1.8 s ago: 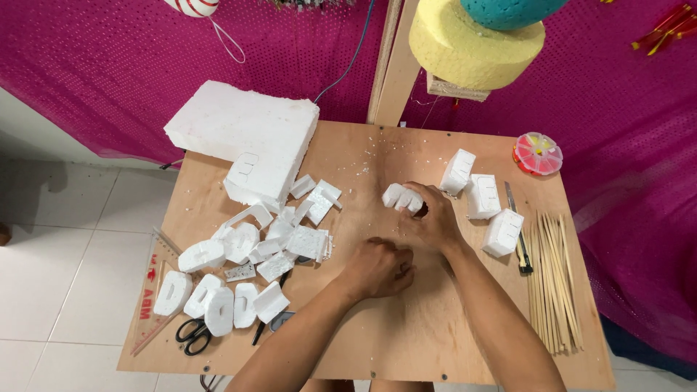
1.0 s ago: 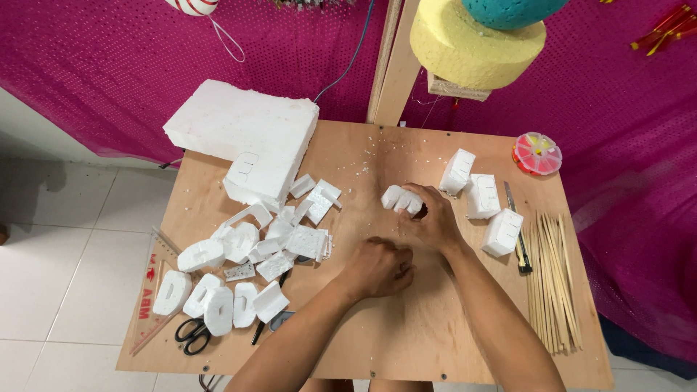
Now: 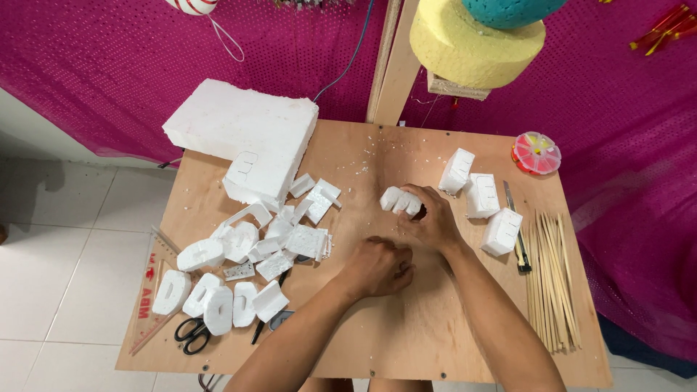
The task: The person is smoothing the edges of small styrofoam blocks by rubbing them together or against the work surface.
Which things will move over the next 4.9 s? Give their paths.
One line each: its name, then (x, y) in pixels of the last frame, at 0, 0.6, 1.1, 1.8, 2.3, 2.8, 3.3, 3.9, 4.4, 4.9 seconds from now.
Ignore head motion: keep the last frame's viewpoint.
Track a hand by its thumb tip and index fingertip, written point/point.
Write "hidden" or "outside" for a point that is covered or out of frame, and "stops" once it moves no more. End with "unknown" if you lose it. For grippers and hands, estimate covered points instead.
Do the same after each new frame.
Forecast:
white foam letter E: (400, 201) (395, 208) (410, 231) (414, 240) (414, 239) (416, 237) (415, 237) (417, 246) (416, 246) (418, 236)
thin white foam offcut: hidden hidden hidden (391, 239) (391, 238) (394, 237) (393, 237) (347, 272) (337, 292) (337, 292)
left hand: (411, 270)/(396, 269) (410, 270)/(395, 270) (384, 265)/(372, 248) (393, 256)/(396, 234) (391, 253)/(393, 233) (389, 254)/(395, 234) (389, 252)/(393, 230) (338, 282)/(354, 265) (369, 256)/(376, 242) (376, 262)/(381, 257)
right hand: (400, 213)/(402, 188) (398, 220)/(395, 194) (415, 248)/(407, 220) (416, 257)/(414, 229) (416, 255)/(414, 227) (418, 254)/(417, 227) (419, 253)/(416, 225) (427, 256)/(411, 231) (422, 255)/(427, 217) (424, 263)/(423, 214)

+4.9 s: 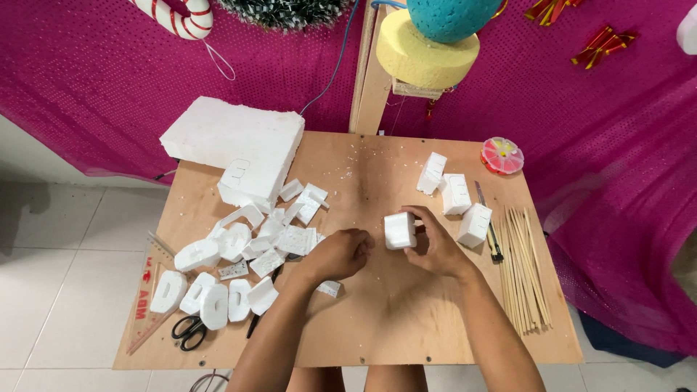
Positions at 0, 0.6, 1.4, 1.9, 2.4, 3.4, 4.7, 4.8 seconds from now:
white foam letter E: (400, 231) (396, 228) (376, 235) (372, 223) (372, 214) (371, 209) stops
left hand: (362, 256)/(366, 252) (357, 248)/(361, 244) (351, 241)/(354, 219) (358, 241)/(353, 207) (357, 235)/(359, 211) (356, 224)/(358, 204) stops
right hand: (406, 255)/(403, 210) (396, 249)/(402, 207) (383, 260)/(388, 211) (389, 242)/(386, 219) (386, 233)/(385, 216) (385, 226)/(383, 211) (381, 223)/(381, 208) (381, 222)/(381, 207)

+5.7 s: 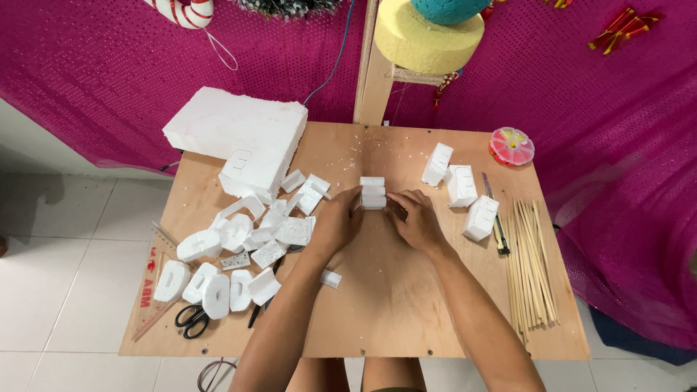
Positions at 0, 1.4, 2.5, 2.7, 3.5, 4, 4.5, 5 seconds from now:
white foam letter E: (372, 193) (373, 188) (372, 184) (372, 183) (371, 181) stops
left hand: (361, 209)/(362, 187) (360, 204)/(355, 187) (358, 201)/(358, 186) (358, 199)/(357, 185) (359, 197)/(357, 184) stops
right hand: (385, 211)/(385, 196) (389, 207)/(387, 187) (387, 203)/(384, 185) (386, 201)/(384, 184) (386, 198)/(384, 182) (385, 196)/(383, 182) stops

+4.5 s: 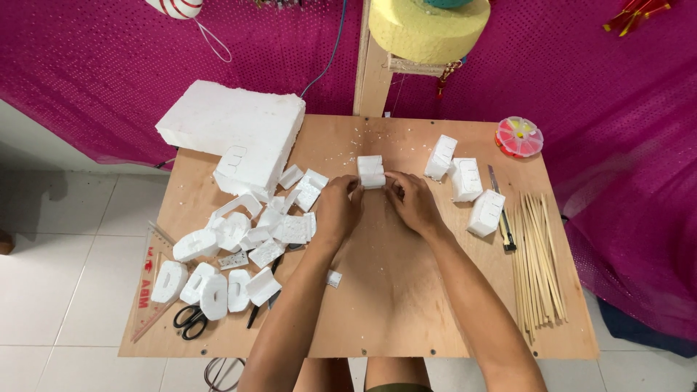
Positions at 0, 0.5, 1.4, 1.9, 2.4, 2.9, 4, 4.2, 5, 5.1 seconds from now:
white foam letter E: (371, 172) (371, 170) (370, 169) (370, 168) (368, 164) (361, 164) (336, 155) (327, 173) (343, 292) (344, 293)
white foam letter E slice: hidden hidden hidden hidden hidden (376, 163) (394, 156) (404, 168) (369, 273) (370, 274)
left hand: (360, 189)/(357, 180) (360, 188)/(357, 181) (359, 187)/(357, 181) (361, 186)/(357, 181) (358, 185)/(357, 183) (352, 186)/(352, 180) (337, 176)/(332, 162) (330, 200)/(323, 186) (348, 327)/(333, 300) (349, 325)/(334, 290)
right hand: (387, 190)/(385, 175) (387, 186)/(386, 174) (384, 183)/(384, 173) (382, 181)/(384, 173) (382, 179)/(385, 173) (389, 180)/(390, 160) (401, 174)/(402, 162) (413, 189)/(414, 176) (380, 303)/(379, 285) (382, 304)/(380, 286)

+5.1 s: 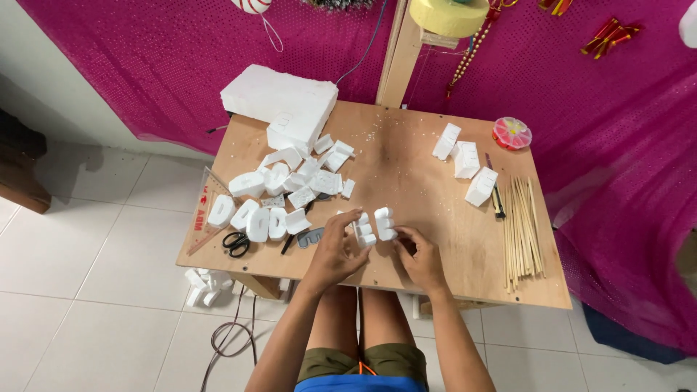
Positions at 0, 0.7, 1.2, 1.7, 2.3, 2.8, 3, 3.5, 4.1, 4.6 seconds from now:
white foam letter E: (365, 230) (371, 241) (370, 239) (221, 141) (242, 146) stops
white foam letter E slice: (384, 224) (376, 228) (371, 230) (225, 137) (244, 148) stops
white foam block with traced letter: (481, 186) (481, 186) (481, 186) (481, 186) (481, 186) (481, 186) (481, 186) (479, 186) (487, 172) (421, 167)
left hand: (370, 248)/(361, 215) (375, 257)/(372, 218) (375, 256)/(371, 219) (229, 157)/(216, 112) (236, 164)/(243, 116) (323, 220)/(330, 213) (349, 241)/(360, 233) (351, 239)/(356, 230) (346, 235)/(351, 226) (344, 234)/(349, 226)
right hand: (395, 241)/(394, 227) (388, 246)/(387, 234) (384, 254)/(387, 230) (391, 246)/(391, 228) (394, 244)/(394, 226) (394, 242)/(395, 228) (405, 234)/(401, 225) (481, 161)/(495, 152) (484, 176)/(500, 154) (417, 178)/(431, 150)

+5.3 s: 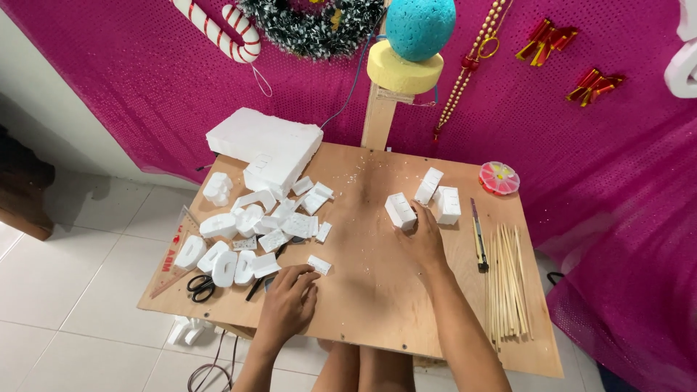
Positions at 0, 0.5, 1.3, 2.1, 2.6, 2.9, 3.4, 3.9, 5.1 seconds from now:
white foam block with traced letter: (401, 211) (402, 209) (394, 195) (386, 196) stops
left hand: (312, 285)/(316, 277) (323, 283)/(327, 276) (403, 289)/(419, 287) (408, 311)/(404, 312) (414, 308)/(408, 309) (414, 308)/(405, 309) stops
right hand: (397, 230)/(411, 201) (401, 227)/(412, 202) (389, 202)/(400, 185) (385, 203)/(394, 187) (383, 205)/(393, 186) (384, 207)/(394, 188) (383, 208)/(395, 191) (384, 209)/(395, 194) (385, 212)/(393, 197)

